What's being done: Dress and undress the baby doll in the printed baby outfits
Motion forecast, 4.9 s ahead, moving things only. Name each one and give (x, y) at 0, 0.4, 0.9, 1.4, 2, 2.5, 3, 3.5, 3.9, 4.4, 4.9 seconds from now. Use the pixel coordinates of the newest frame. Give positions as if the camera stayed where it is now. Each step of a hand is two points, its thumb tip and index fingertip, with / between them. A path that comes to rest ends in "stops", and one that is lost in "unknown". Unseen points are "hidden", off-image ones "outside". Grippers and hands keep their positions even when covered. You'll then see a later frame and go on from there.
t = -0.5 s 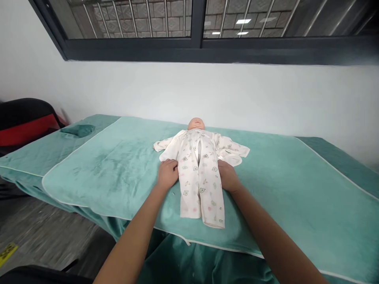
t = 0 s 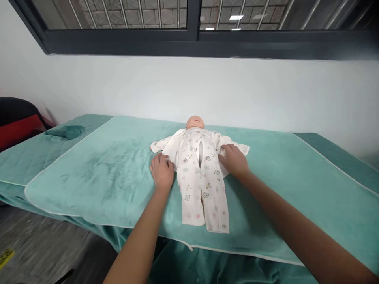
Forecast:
printed baby shirt: (198, 140) (197, 140) (197, 140) (199, 143) (190, 147) (190, 148) (191, 147) (196, 148) stops
left hand: (167, 162)/(169, 158) (167, 160)/(164, 156) (166, 161)/(165, 157) (166, 162)/(166, 158) (166, 163)/(167, 156) (178, 168)/(182, 165) (184, 169)/(189, 165) (177, 159)/(183, 156) (156, 151)/(157, 145) (146, 152)/(146, 145) (145, 152)/(148, 147)
right hand: (221, 155)/(221, 150) (227, 144)/(226, 146) (222, 143)/(225, 147) (232, 136)/(232, 140) (196, 136)/(192, 136) (180, 136)/(174, 134) (194, 129)/(189, 127) (214, 135)/(208, 131) (214, 136)/(210, 135) (201, 133)/(203, 128) (203, 136)/(201, 127)

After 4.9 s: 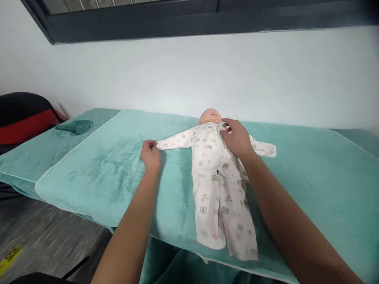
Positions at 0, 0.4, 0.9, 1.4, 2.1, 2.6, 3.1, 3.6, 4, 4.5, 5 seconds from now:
printed baby pants: (221, 208) (221, 208) (221, 208) (221, 208) (220, 206) (219, 204) (214, 205) stops
right hand: (222, 132)/(219, 121) (218, 121)/(216, 123) (216, 156)/(214, 141) (231, 173)/(227, 178) (225, 246)/(226, 257) (242, 256)/(243, 243) (267, 237)/(267, 242) (247, 177)/(243, 180) (269, 146)/(270, 146) (280, 138)/(286, 132) (251, 134)/(248, 132)

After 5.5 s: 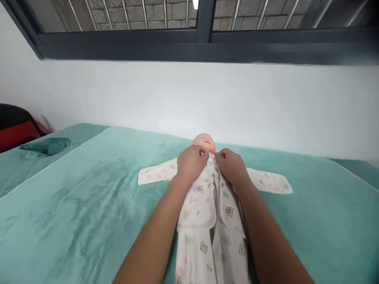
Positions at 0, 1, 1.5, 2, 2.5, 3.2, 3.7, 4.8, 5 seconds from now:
left hand: (204, 153)/(206, 159) (206, 149)/(207, 152) (208, 152)/(206, 146) (203, 154)/(209, 150) (199, 156)/(205, 156) (208, 164)/(210, 166) (206, 160)/(212, 156) (204, 159)/(206, 152) (204, 159)/(207, 152)
right hand: (216, 154)/(218, 161) (208, 155)/(208, 153) (212, 154)/(210, 154) (213, 155)/(212, 152) (214, 155)/(211, 161) (210, 168)/(220, 174) (212, 166)/(215, 171) (210, 164)/(212, 168) (210, 164)/(213, 168)

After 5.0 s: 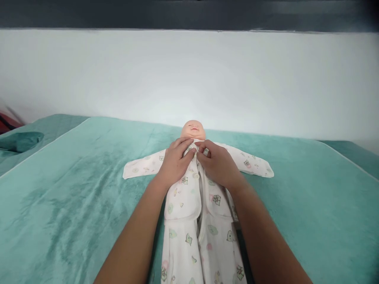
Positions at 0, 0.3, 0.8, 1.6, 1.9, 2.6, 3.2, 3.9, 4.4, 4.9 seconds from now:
left hand: (193, 149)/(197, 141) (195, 149)/(197, 142) (197, 157)/(195, 159) (197, 154)/(195, 156) (199, 152)/(195, 154) (194, 158)/(193, 152) (195, 157)/(192, 153) (197, 159)/(196, 153) (196, 154)/(196, 153) (200, 174)/(196, 174)
right hand: (200, 154)/(203, 158) (202, 151)/(203, 154) (202, 151)/(205, 157) (199, 152)/(201, 157) (198, 158)/(197, 157) (201, 161)/(199, 153) (201, 158)/(200, 152) (202, 159)/(200, 152) (201, 157)/(201, 152) (203, 143)/(212, 161)

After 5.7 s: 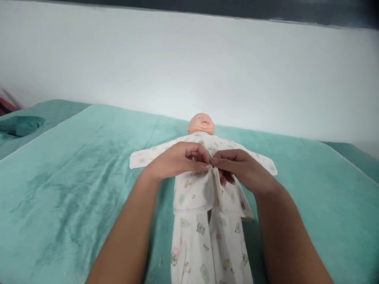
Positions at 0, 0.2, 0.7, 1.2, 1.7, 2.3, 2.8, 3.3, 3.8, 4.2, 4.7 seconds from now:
left hand: (211, 168)/(209, 167) (212, 168)/(210, 166) (210, 167)/(209, 166) (212, 168)/(208, 166) (207, 168)/(207, 164) (210, 166)/(211, 163) (201, 152)/(213, 154) (198, 148)/(210, 150) (198, 147)/(211, 144) (195, 146)/(207, 139) (196, 145)/(207, 134)
right hand: (209, 160)/(220, 176) (212, 162)/(218, 180) (211, 171)/(214, 171) (209, 174)/(214, 173) (211, 168)/(214, 168) (214, 167)/(214, 165) (215, 167)/(215, 166) (211, 172)/(214, 173) (216, 161)/(207, 162) (222, 155)/(216, 155) (211, 145)/(202, 145)

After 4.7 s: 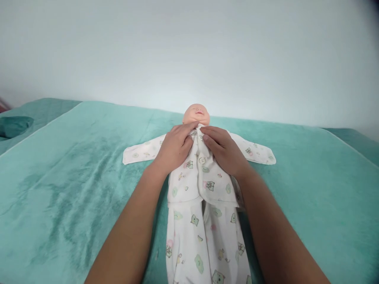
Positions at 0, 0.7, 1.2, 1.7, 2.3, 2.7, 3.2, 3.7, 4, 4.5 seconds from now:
printed baby pants: (205, 244) (205, 244) (205, 244) (205, 244) (205, 244) (205, 244) (205, 244) (206, 242) (210, 262) outside
left hand: (189, 137)/(201, 125) (189, 137)/(202, 125) (189, 136)/(198, 129) (183, 131)/(186, 129) (133, 162)/(132, 153) (124, 158)/(127, 152) (135, 187)/(146, 167) outside outside (153, 259)/(157, 236)
right hand: (205, 136)/(196, 136) (203, 136)/(199, 127) (202, 136)/(199, 126) (213, 133)/(208, 130) (264, 157)/(265, 156) (271, 154)/(269, 153) (241, 197)/(236, 189) outside outside (271, 204)/(264, 197)

